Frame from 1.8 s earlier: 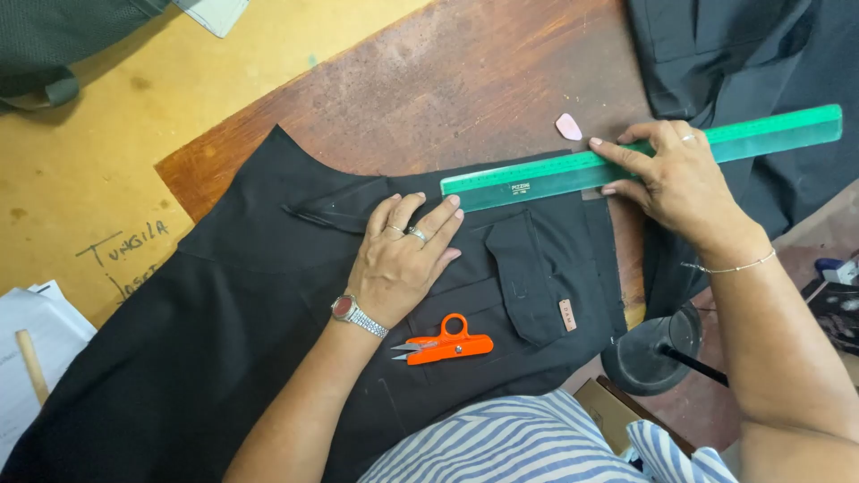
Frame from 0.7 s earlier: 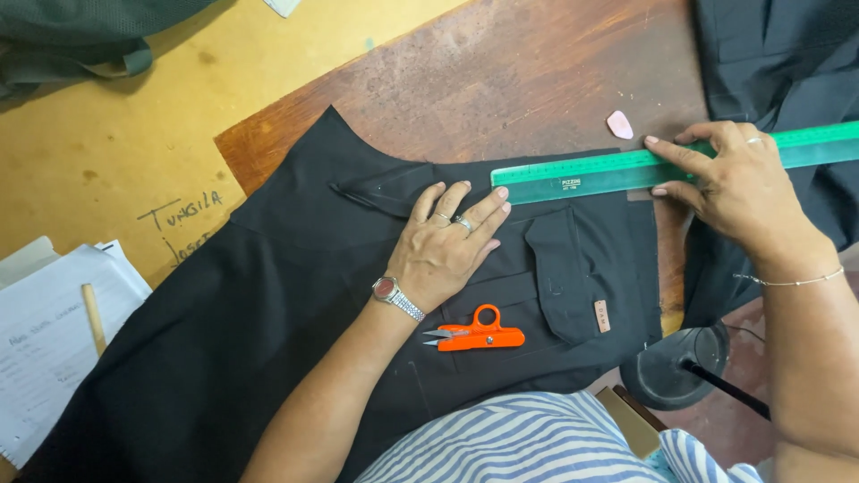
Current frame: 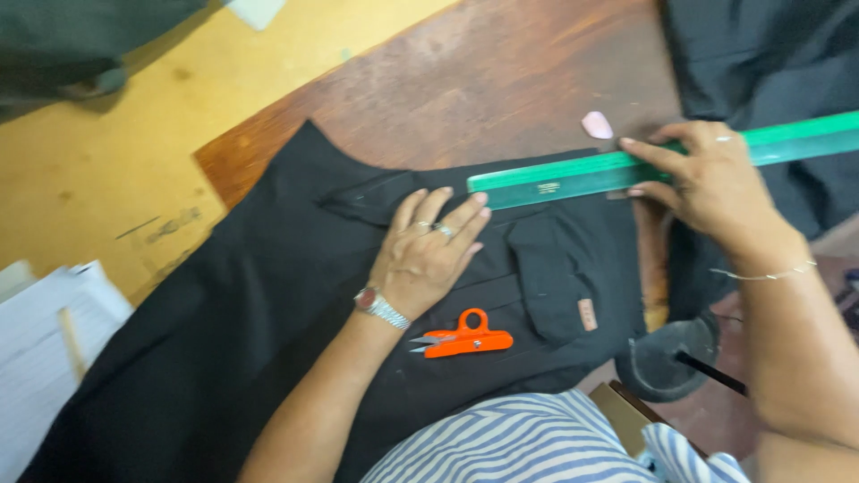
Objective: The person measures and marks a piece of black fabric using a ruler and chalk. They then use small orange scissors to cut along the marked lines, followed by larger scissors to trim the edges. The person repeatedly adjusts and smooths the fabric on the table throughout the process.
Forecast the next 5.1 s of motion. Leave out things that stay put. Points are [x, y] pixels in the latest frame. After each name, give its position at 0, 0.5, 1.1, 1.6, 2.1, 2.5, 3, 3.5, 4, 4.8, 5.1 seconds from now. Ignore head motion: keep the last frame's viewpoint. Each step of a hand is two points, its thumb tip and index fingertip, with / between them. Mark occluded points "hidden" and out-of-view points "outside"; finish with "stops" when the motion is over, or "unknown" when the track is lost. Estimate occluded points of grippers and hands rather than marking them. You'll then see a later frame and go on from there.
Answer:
green plastic ruler: [668, 161] [679, 158] [684, 160] [671, 164] [663, 167] [664, 167] [670, 171] [700, 130] [666, 132] stops
pink tailor's chalk: [596, 125] [596, 125] [596, 125] [603, 118] [491, 157] [478, 165] [531, 135] [588, 104] [650, 70] stops
black fabric piece with cargo pocket: [325, 283] [325, 283] [325, 283] [325, 283] [325, 283] [325, 283] [325, 283] [319, 296] [307, 300] stops
left hand: [479, 239]/[488, 211] [477, 240]/[495, 210] [479, 237]/[494, 211] [479, 239]/[493, 211] [479, 240]/[492, 208] [479, 240]/[491, 211] [473, 273]/[482, 273] [508, 280]/[485, 211] [435, 262]/[420, 199] [436, 261]/[417, 196] [435, 262]/[422, 202]
right hand: [636, 191]/[627, 145] [639, 181]/[629, 140] [631, 110]/[630, 89] [595, 125]/[615, 117] [488, 159]/[498, 143] [474, 162]/[484, 153] [599, 161]/[567, 159] [671, 80]/[654, 59] [521, 168]/[532, 161] [466, 209]/[464, 204] [451, 227]/[461, 218]

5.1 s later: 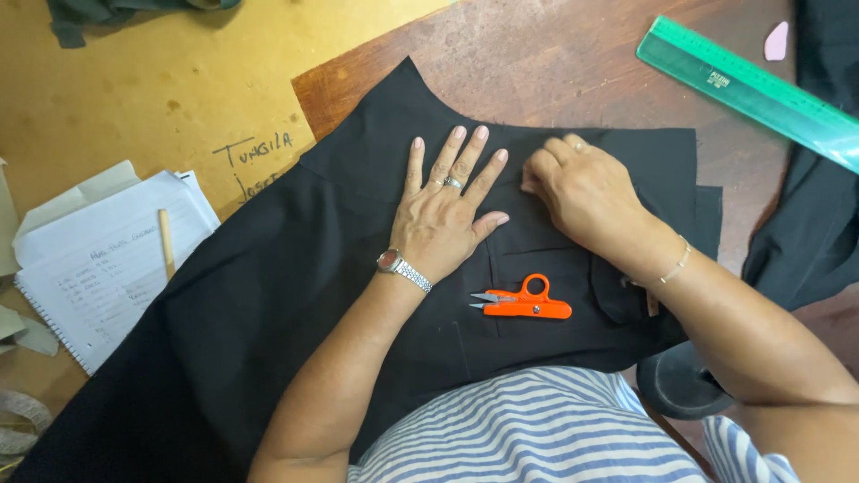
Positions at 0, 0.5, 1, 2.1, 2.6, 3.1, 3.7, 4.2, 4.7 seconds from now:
left hand: [507, 216]/[506, 153] [519, 178]/[513, 190] [495, 178]/[499, 193] [483, 184]/[459, 209] [169, 147]/[4, 83] [437, 213]/[408, 137] [528, 182]/[526, 161] [526, 174]/[517, 164] [527, 176]/[506, 183]
right hand: [526, 185]/[537, 178] [538, 282]/[553, 275] [561, 192]/[566, 153] [519, 213]/[519, 172] [524, 211]/[517, 173] [607, 136]/[602, 142] [581, 153]/[598, 125] [583, 131]/[587, 101] [559, 171]/[545, 151]

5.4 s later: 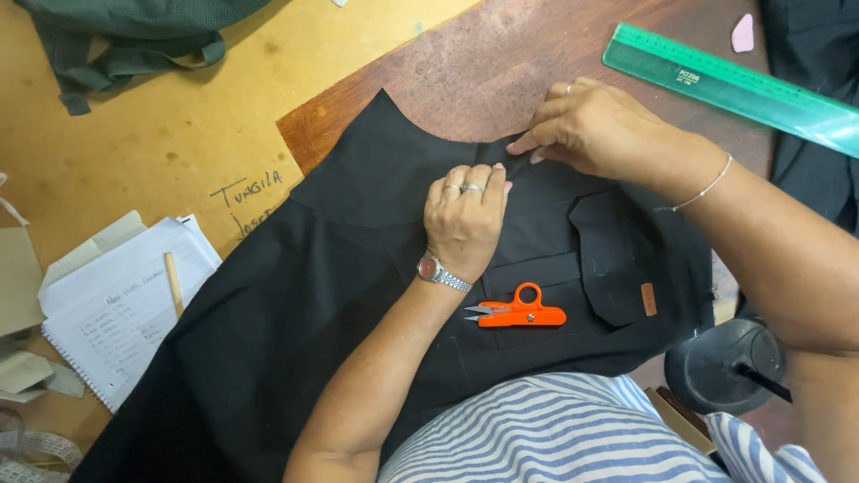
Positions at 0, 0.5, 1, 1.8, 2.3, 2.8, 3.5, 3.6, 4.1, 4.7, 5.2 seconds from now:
left hand: [505, 172]/[501, 169] [504, 167]/[509, 168] [504, 183]/[530, 156] [460, 202]/[473, 190] [540, 222]/[527, 170] [531, 213]/[526, 171] [519, 199]/[528, 169] [524, 201]/[527, 168] [520, 200]/[519, 173] [487, 154]/[489, 134] [484, 156]/[481, 136]
right hand: [533, 156]/[513, 150] [541, 129]/[528, 139] [561, 120]/[559, 112] [545, 142]/[550, 135] [547, 127]/[549, 120] [529, 141]/[543, 133] [556, 132]/[559, 112] [536, 171]/[544, 151] unknown

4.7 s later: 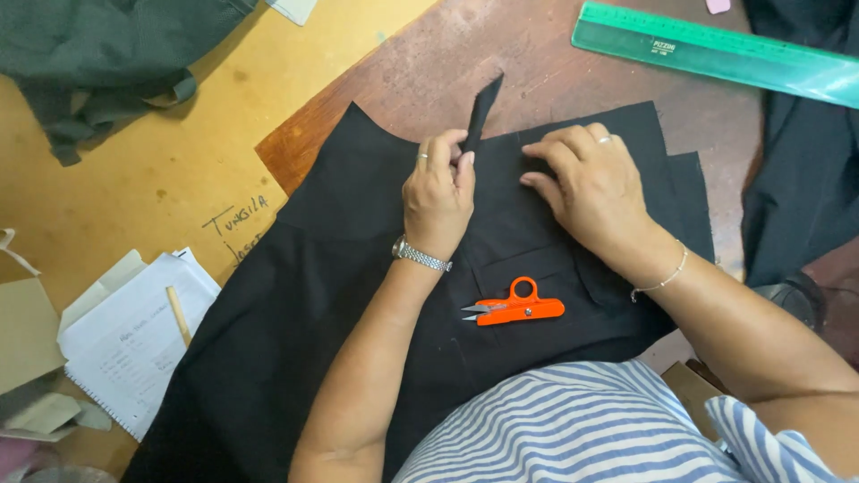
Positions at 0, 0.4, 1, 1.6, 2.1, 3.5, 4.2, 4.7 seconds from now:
left hand: [466, 153]/[464, 133] [463, 156]/[456, 137] [460, 154]/[454, 136] [449, 159]/[454, 133] [430, 155]/[427, 131] [489, 184]/[469, 144] [487, 187]/[472, 167] [483, 181]/[472, 168]
right hand: [533, 172]/[533, 152] [564, 104]/[572, 140] [549, 143]/[553, 134] [509, 150]/[520, 137] [503, 156]/[508, 142] [511, 157]/[480, 156] [518, 165]/[495, 163] [514, 159]/[492, 150]

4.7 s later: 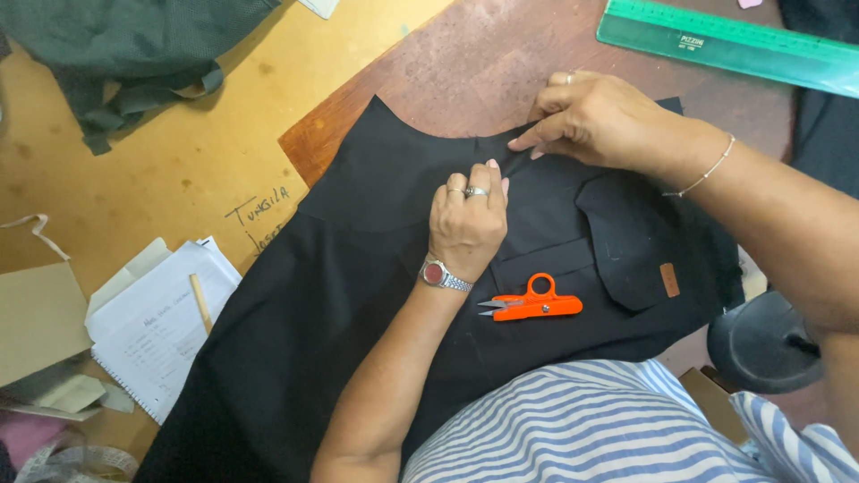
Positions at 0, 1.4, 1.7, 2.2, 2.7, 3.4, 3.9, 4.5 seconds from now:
left hand: [503, 174]/[491, 161] [548, 217]/[534, 147] [548, 215]/[536, 144] [546, 215]/[536, 143] [526, 186]/[521, 145] [498, 172]/[496, 162] [489, 169]/[498, 162] [533, 207]/[512, 154]
right hand: [533, 154]/[512, 144] [574, 110]/[557, 109] [568, 120]/[567, 110] [551, 136]/[560, 119] [542, 119]/[538, 105] [533, 151]/[516, 136] [528, 133]/[530, 137] [571, 127]/[535, 130]

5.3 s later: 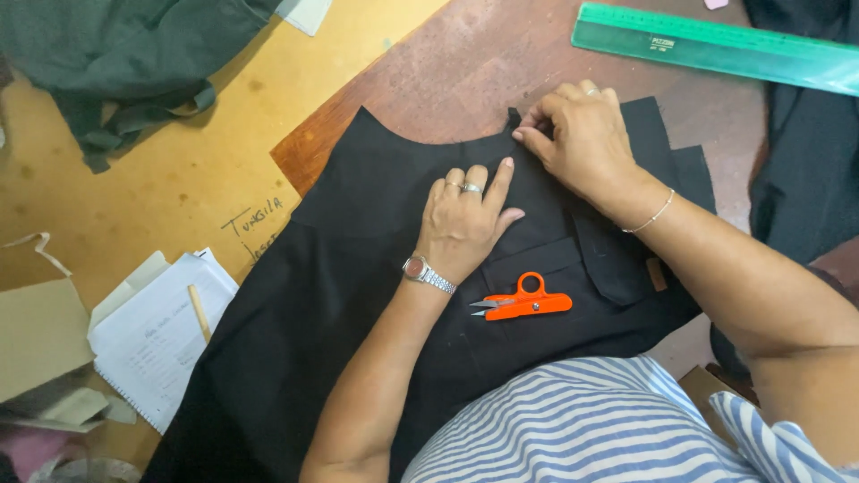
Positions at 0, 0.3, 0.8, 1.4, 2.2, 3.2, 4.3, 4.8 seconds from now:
left hand: [519, 207]/[504, 166] [457, 231]/[458, 226] [462, 197]/[460, 190] [454, 248]/[483, 233] [466, 198]/[461, 190] [471, 210]/[471, 192] [539, 210]/[510, 148] [543, 210]/[514, 146]
right hand: [517, 133]/[535, 131] [521, 133]/[537, 129] [516, 140]/[516, 119] [469, 178]/[470, 172] [468, 175]/[475, 173] [482, 174]/[483, 169] [528, 116]/[527, 95] [523, 127]/[522, 104]

